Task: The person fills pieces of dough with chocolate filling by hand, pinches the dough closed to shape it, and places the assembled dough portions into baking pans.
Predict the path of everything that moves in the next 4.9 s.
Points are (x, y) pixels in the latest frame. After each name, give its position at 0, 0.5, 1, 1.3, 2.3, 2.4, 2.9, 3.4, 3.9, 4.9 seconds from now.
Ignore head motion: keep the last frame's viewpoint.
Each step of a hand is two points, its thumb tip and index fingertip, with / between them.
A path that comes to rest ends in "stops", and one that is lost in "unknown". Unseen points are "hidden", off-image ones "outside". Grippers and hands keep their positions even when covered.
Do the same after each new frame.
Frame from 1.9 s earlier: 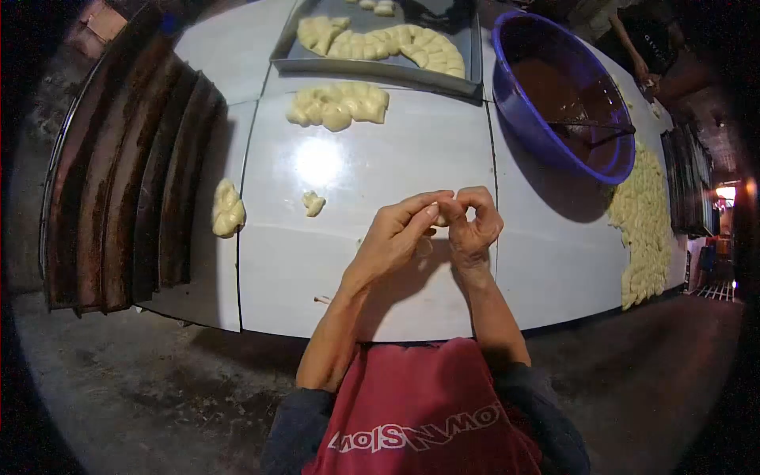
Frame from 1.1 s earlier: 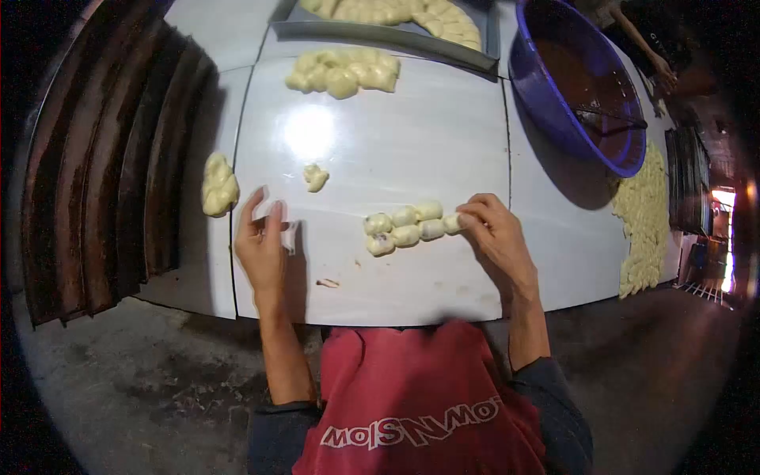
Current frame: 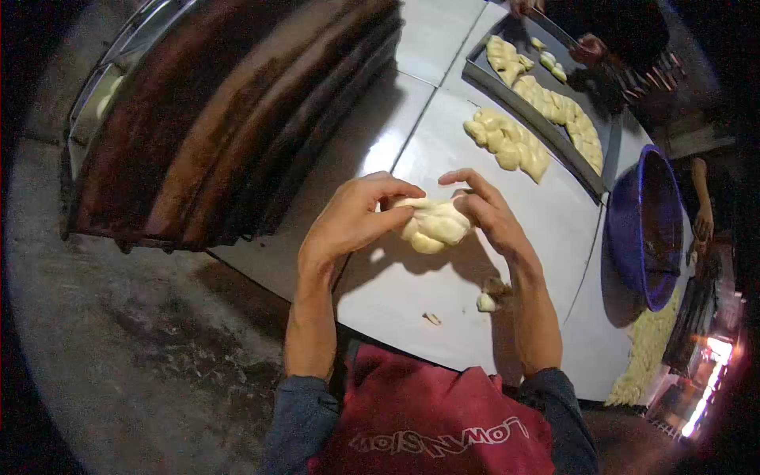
lump of pale dough: (433, 224) (476, 246) (475, 244) (468, 235) (443, 234) stops
small filled dough ball: hidden hidden (500, 260) (563, 274) (630, 306) (652, 284) (626, 258) (630, 279) (584, 261) (577, 293)
left hand: (407, 215)/(412, 200) (456, 255)/(459, 220) (469, 264)/(481, 225) (468, 259)/(473, 218) (629, 330)/(626, 269) (617, 326)/(622, 278) (593, 307)/(590, 288) (625, 282)/(619, 276) (584, 268)/(576, 256) (581, 288)/(584, 285)
right hand: (458, 201)/(447, 199) (490, 246)/(481, 228) (489, 268)/(493, 264) (564, 273)/(562, 260) (649, 299)/(644, 295) (666, 278)/(660, 277) (622, 264)/(619, 258) (647, 261)/(640, 259) (580, 274)/(588, 263) (584, 284)/(590, 285)

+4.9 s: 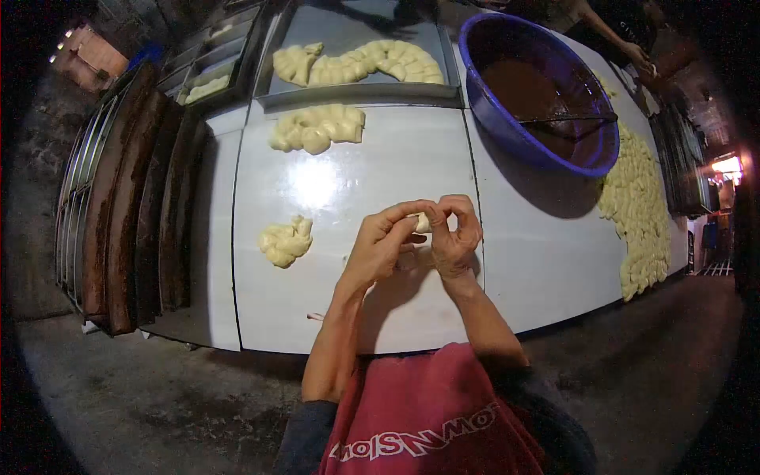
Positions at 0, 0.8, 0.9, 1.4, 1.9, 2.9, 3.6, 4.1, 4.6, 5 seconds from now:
cluster of filled dough balls: hidden (412, 252) (413, 253) (398, 257) (377, 261) (85, 263) (78, 244) stops
small filled dough ball: (422, 223) (425, 240) (423, 242) (420, 242) hidden hidden hidden hidden hidden hidden
left hand: (417, 216)/(430, 208) (409, 273)/(404, 226) (408, 271)/(406, 230) (382, 293)/(367, 227) (378, 272)/(373, 250) (93, 276)/(83, 261) (59, 308)/(40, 295) (276, 254)/(268, 223) (271, 271)/(259, 230) (268, 261)/(270, 233)
right hand: (426, 208)/(438, 204) (431, 254)/(431, 230) (429, 261)/(428, 233) (418, 282)/(418, 223) (390, 273)/(387, 247) (91, 255)/(84, 244) (216, 178)/(229, 157) (287, 260)/(286, 240) (298, 257)/(291, 235) (333, 252)/(335, 252)

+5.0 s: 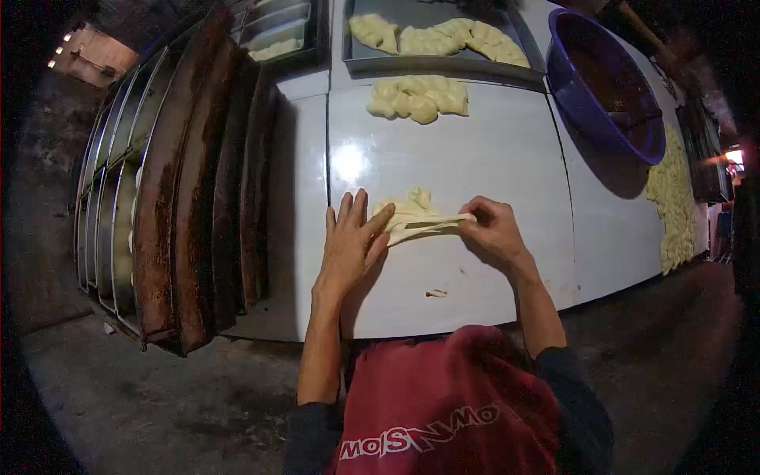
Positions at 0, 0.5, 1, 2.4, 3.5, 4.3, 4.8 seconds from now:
small filled dough ball: hidden (469, 204) (503, 218) (582, 129) (537, 148) (519, 154) (515, 180)
left hand: (385, 237)/(387, 206) (430, 237)/(427, 192) (509, 218)/(500, 205) (562, 195)/(552, 183) (535, 140)/(526, 140) (538, 150)/(527, 143) (531, 157)/(532, 161)
right hand: (464, 224)/(463, 224) (465, 208)/(473, 193) (528, 203)/(501, 204) (593, 134)/(592, 133) (556, 167)/(563, 135) (537, 170)/(539, 153) (538, 158)/(539, 170)

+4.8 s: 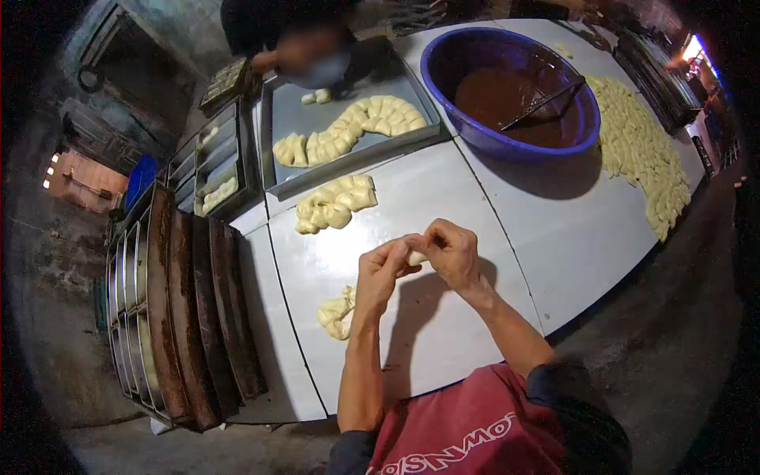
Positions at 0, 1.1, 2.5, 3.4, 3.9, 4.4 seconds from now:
small filled dough ball: (416, 255) (446, 269) stops
small filled dough ball: hidden hidden hidden (343, 297) (351, 304) (395, 276)
left hand: (404, 240)/(417, 236) (423, 188)/(450, 174) (423, 246)/(408, 221) (331, 324)/(320, 308) (341, 323)/(333, 305) (384, 293)/(374, 275)
right hand: (411, 238)/(427, 241) (499, 198)/(452, 209) (476, 246)/(478, 236) (339, 305)/(335, 297) (351, 309)/(345, 299) (392, 279)/(395, 269)

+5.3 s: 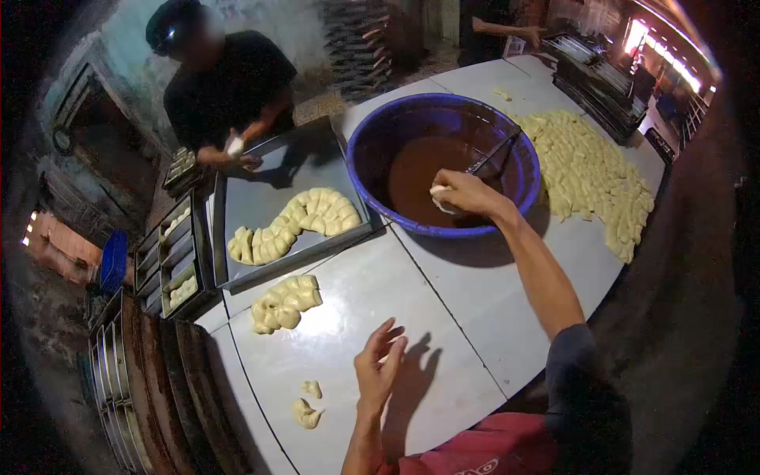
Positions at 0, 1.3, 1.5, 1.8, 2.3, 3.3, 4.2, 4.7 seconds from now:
lump of pale dough: (306, 413) (306, 413) (306, 413) (306, 413) (306, 413) (306, 413) (317, 406) (323, 406)
small filled dough ball: (443, 197) (384, 302) (372, 303) (370, 325) (377, 328) hidden (378, 351) (378, 351)
small filled dough ball: hidden hidden hidden hidden hidden hidden (312, 404) (328, 401)
left hand: (401, 340)/(391, 320) (365, 310)/(369, 301) (368, 313)/(365, 301) (355, 311)/(363, 306) (366, 327)/(370, 316) (286, 417)/(272, 410) (312, 421)/(308, 410) (319, 416)/(306, 400)
right hand: (436, 196)/(437, 190) (385, 326)/(385, 284) (381, 316)/(377, 303) (374, 332)/(369, 317) (373, 322)/(377, 313) (339, 380)/(340, 368) (306, 417)/(308, 408) (325, 398)/(319, 388)

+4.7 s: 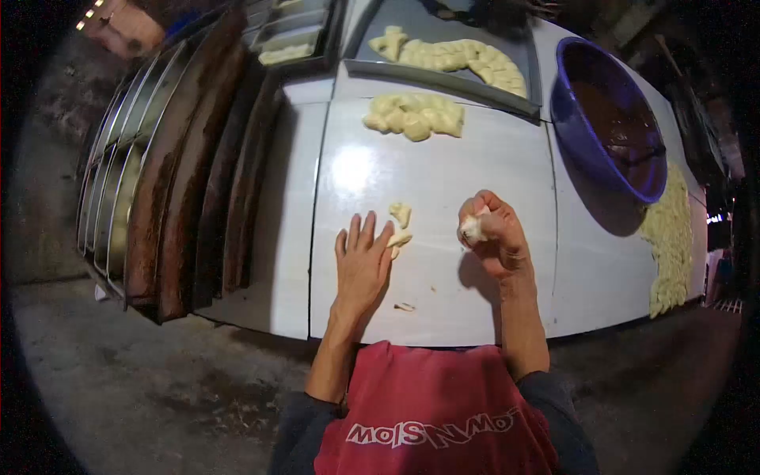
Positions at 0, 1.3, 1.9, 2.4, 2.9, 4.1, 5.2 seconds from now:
small filled dough ball: (473, 229) (624, 141) (613, 135) (505, 165) (476, 185) (508, 215) (516, 233)
left hand: (391, 250)/(388, 224) (562, 222)/(556, 193) (565, 183)/(557, 177) (480, 165)/(485, 160) (463, 163)/(464, 163) (500, 207)/(498, 205) (378, 244)/(382, 239)
right hand: (479, 224)/(466, 210) (625, 130)/(619, 131) (614, 112)/(608, 117) (498, 184)/(503, 148) (477, 184)/(470, 172) (507, 228)/(511, 204) (399, 239)/(396, 211)

